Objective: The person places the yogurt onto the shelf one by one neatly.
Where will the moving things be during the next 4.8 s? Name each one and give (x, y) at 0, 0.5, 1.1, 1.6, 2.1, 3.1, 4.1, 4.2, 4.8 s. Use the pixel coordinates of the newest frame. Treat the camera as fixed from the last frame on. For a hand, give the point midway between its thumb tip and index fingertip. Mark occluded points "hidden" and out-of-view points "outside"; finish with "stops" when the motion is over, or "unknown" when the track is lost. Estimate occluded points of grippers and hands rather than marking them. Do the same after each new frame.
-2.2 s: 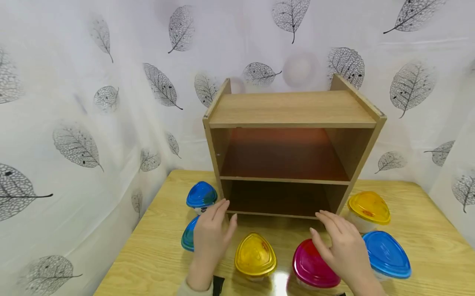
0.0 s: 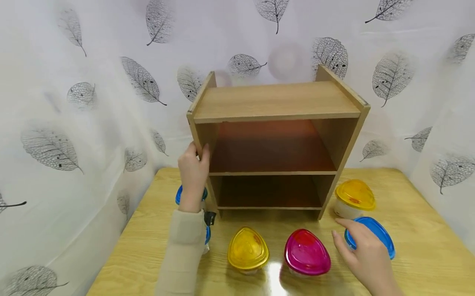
blue-lidded blackberry yogurt cup: (373, 234) (373, 234) (362, 239) (361, 236) (360, 236) (361, 235) (358, 236) (357, 236) (354, 235)
right hand: (335, 228) (358, 221) (365, 229) (364, 234) (363, 234) (369, 232) (363, 230) (362, 230) (359, 224)

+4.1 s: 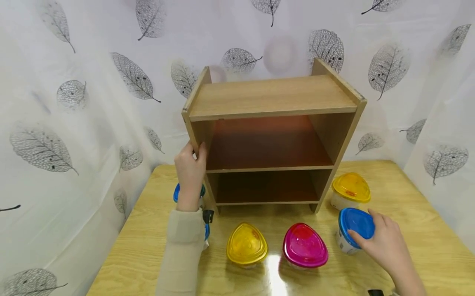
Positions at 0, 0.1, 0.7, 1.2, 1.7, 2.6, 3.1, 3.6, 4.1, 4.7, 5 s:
blue-lidded blackberry yogurt cup: (355, 229) (354, 230) (352, 229) (351, 228) (351, 225) (351, 224) stops
right hand: (359, 222) (358, 222) (356, 217) stops

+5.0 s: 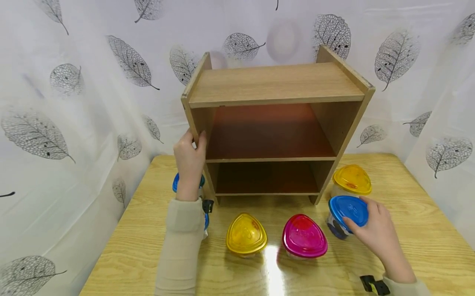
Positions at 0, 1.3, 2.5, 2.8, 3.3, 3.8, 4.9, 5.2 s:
right hand: (353, 209) (358, 210) (369, 211) (369, 209) (369, 215) (356, 219) (348, 218) (348, 217)

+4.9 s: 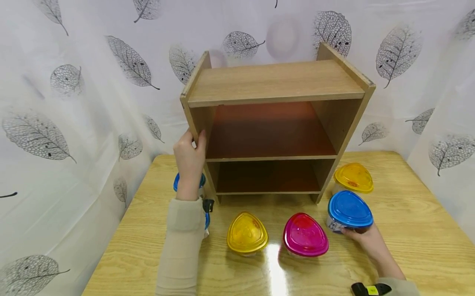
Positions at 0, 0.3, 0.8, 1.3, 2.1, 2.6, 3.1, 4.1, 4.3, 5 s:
blue-lidded blackberry yogurt cup: (349, 213) (350, 213) (352, 208) (356, 203) (363, 188) (363, 169) (370, 138) (346, 45) (324, 41) (277, 50)
right hand: (350, 216) (349, 216) (350, 210) (355, 207) (361, 193) (360, 174) (365, 143) (336, 52) (318, 47) (279, 52)

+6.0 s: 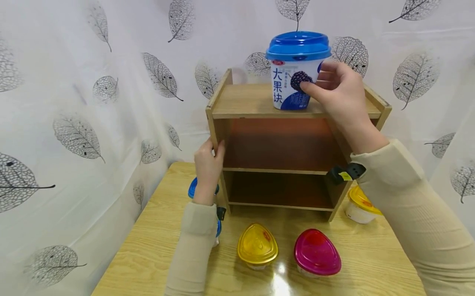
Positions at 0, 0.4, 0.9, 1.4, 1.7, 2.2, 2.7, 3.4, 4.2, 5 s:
blue-lidded blackberry yogurt cup: (297, 71) (290, 70) (269, 70) (256, 70) stops
right hand: (310, 73) (302, 73) (282, 75) (270, 76) (267, 76) (270, 75) (294, 97) (312, 150) (337, 192) (367, 191)

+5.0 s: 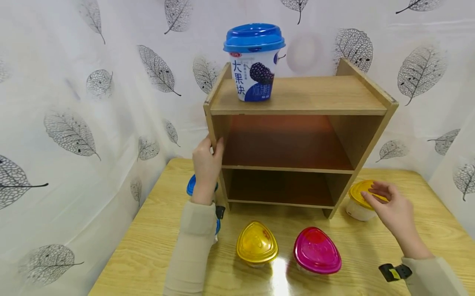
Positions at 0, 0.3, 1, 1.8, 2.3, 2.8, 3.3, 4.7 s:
yellow-lidded yogurt cup: (366, 201) (366, 201) (365, 200) (363, 201) (362, 201) (360, 207) (361, 208) (365, 212)
right hand: (368, 189) (376, 182) (369, 188) (365, 188) (362, 187) (359, 194) (358, 189) (364, 193)

